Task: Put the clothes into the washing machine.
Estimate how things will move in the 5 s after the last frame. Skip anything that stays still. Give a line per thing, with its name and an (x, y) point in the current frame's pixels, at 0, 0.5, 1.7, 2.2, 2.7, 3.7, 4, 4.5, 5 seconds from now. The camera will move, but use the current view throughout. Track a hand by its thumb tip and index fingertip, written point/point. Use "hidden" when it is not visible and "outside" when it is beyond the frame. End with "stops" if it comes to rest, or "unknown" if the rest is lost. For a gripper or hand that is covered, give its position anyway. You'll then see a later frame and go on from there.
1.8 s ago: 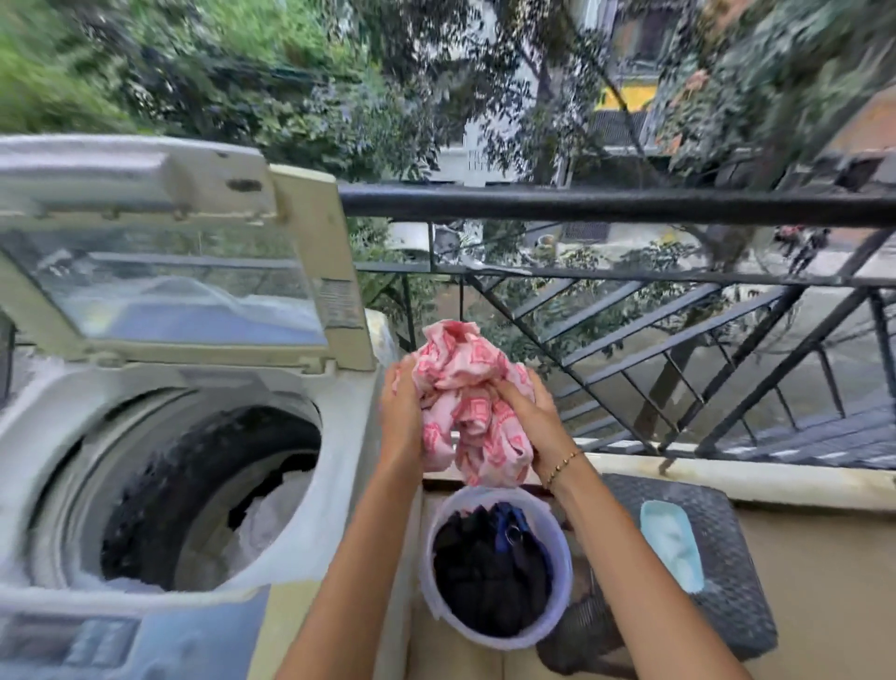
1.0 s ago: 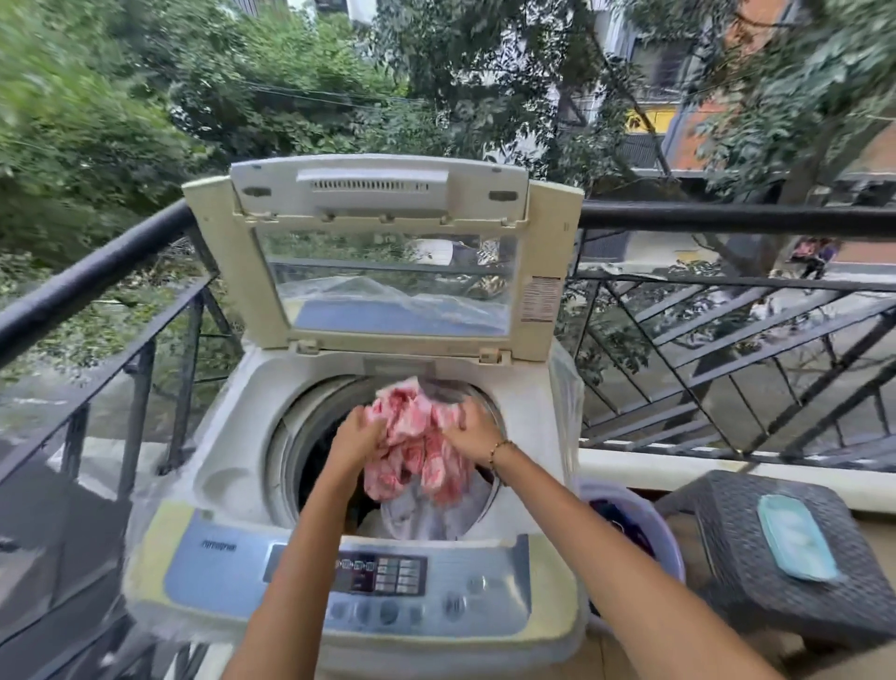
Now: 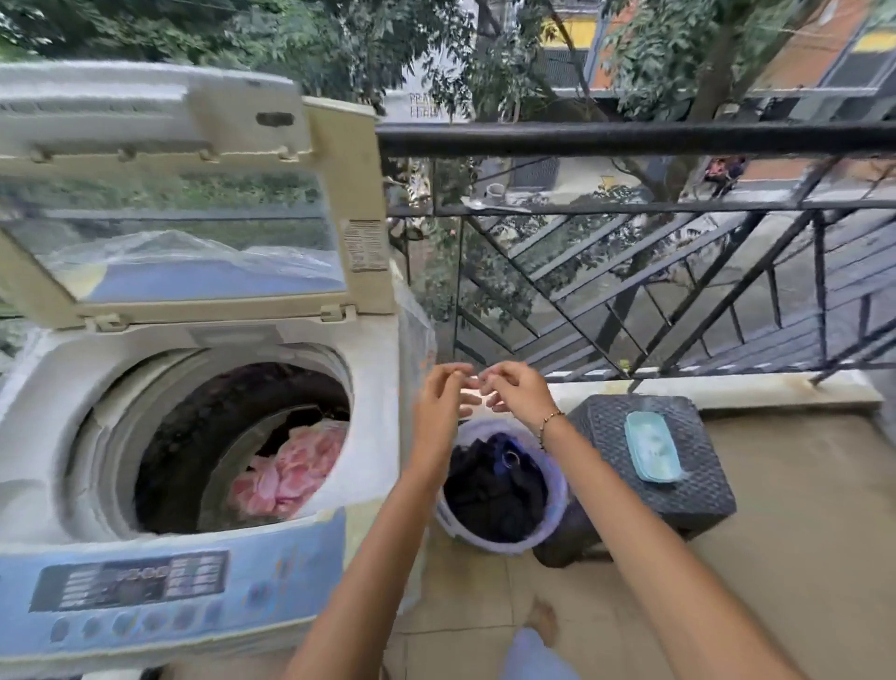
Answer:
black garment: (490, 494) (490, 494) (480, 489) (494, 494) (491, 484) (507, 493) (510, 476) (527, 445) (561, 426)
left hand: (459, 380)/(476, 375) (515, 431)/(526, 432) (484, 474)/(459, 464) (493, 475)/(467, 474) (508, 487)/(507, 485) (489, 454)/(492, 455) (487, 443)/(482, 445) (508, 379)/(509, 395) (548, 365)/(539, 360)
right hand: (495, 382)/(482, 382) (549, 422)/(544, 431) (484, 504)/(500, 496) (485, 497)/(503, 479) (499, 458)/(513, 474) (514, 460)/(512, 457) (516, 438)/(510, 436) (534, 409)/(526, 413) (570, 371)/(563, 379)

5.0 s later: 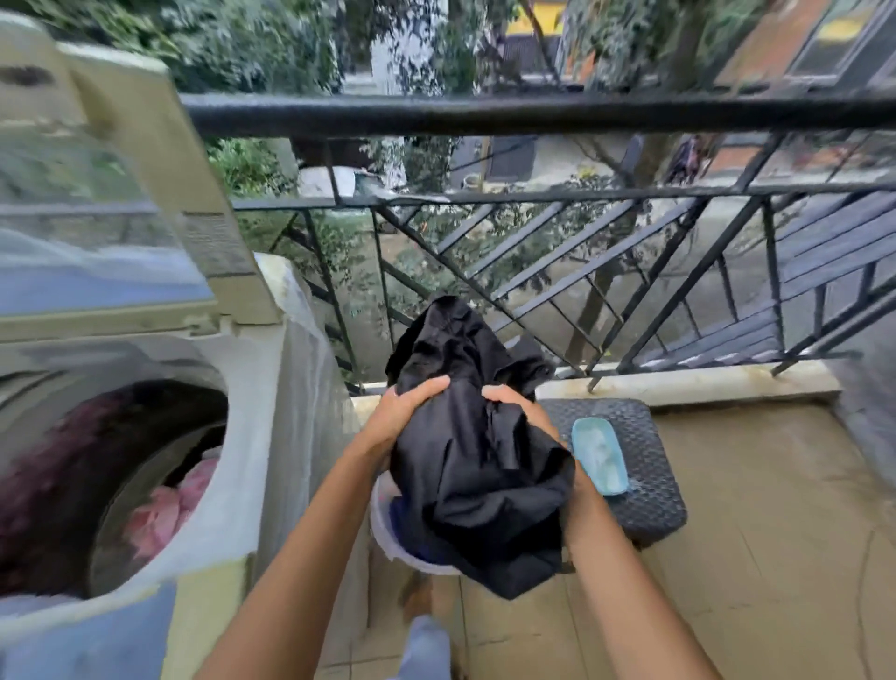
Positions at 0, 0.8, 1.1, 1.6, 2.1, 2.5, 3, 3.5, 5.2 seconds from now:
black garment: (476, 449) (111, 398) (58, 415) (150, 499) (150, 499) (150, 499) (150, 499) hidden hidden
blue curtain with metal eyelets: (406, 530) (406, 530) (406, 530) (406, 530) (406, 530) (406, 530) (406, 530) (406, 530) (434, 509)
left hand: (452, 381)/(447, 375) outside outside (46, 459)/(71, 453) (75, 424)/(103, 425) (252, 404)/(271, 394) (426, 451)/(430, 456) (429, 476)/(435, 480) (421, 526)/(426, 515)
right hand: (477, 387)/(473, 396) (90, 360)/(72, 328) (19, 389)/(47, 315) (183, 438)/(172, 417) (147, 442)/(154, 431) (317, 407)/(314, 406) (479, 441)/(479, 451) (477, 478)/(475, 476) (438, 482)/(457, 496)

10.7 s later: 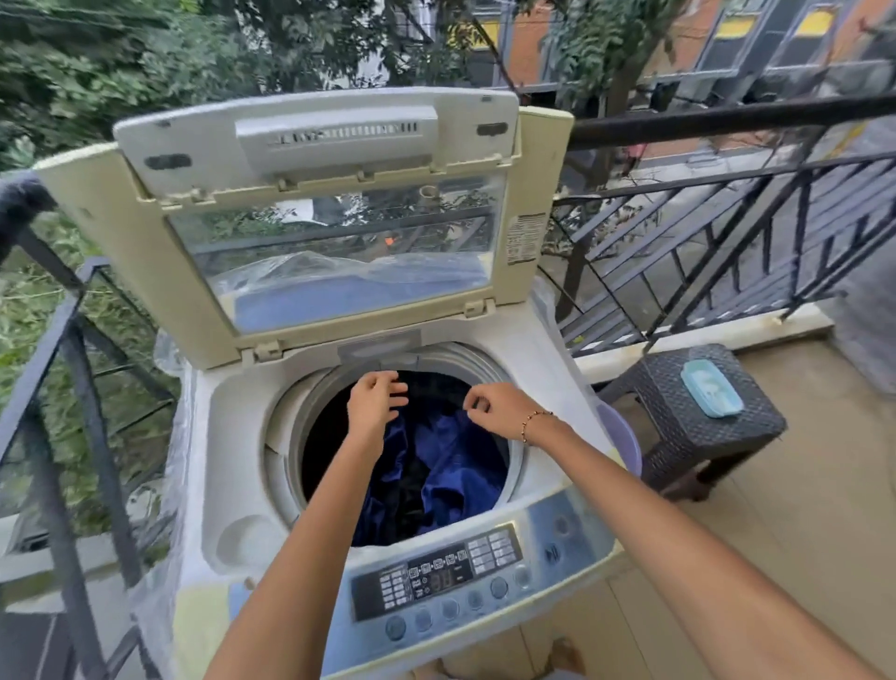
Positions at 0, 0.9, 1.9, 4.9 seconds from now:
peach and rust garment: (611, 462) (611, 462) (570, 444) hidden
left hand: (386, 378)/(398, 377) (678, 399)/(697, 398) (573, 446)/(579, 445) unknown
right hand: (475, 413)/(467, 415) (726, 394)/(714, 396) (590, 434)/(591, 416) unknown

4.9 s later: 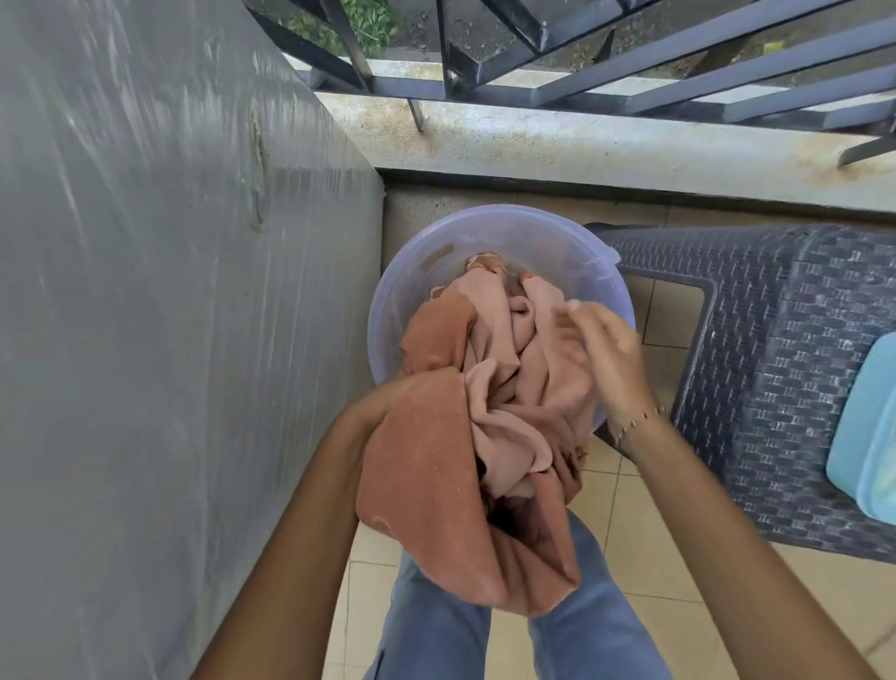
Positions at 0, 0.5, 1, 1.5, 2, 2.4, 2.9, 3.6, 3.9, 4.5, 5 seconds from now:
peach and rust garment: hidden hidden (485, 417) (478, 386) outside hidden hidden hidden hidden hidden hidden

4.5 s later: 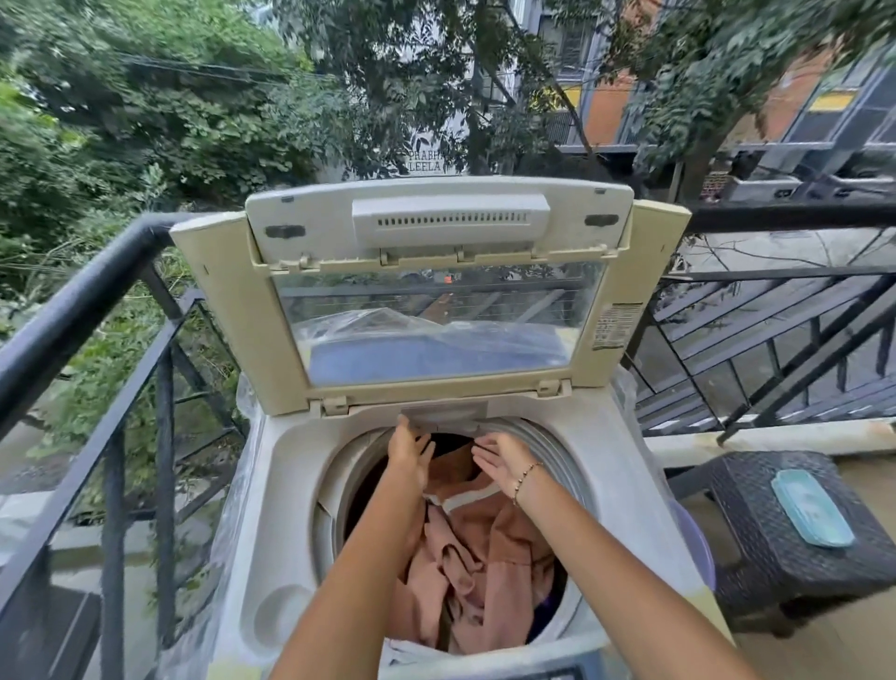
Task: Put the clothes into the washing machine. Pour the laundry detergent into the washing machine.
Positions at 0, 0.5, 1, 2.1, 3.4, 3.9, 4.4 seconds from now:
left hand: (406, 417)/(413, 425) (399, 434)/(419, 441) (400, 458)/(415, 458) (602, 495)/(619, 496) outside (891, 487)/outside (857, 492)/(868, 494)
right hand: (483, 441)/(477, 441) (476, 423)/(470, 434) (483, 445)/(475, 452) (668, 512)/(661, 514) outside outside (874, 515)/(868, 516)

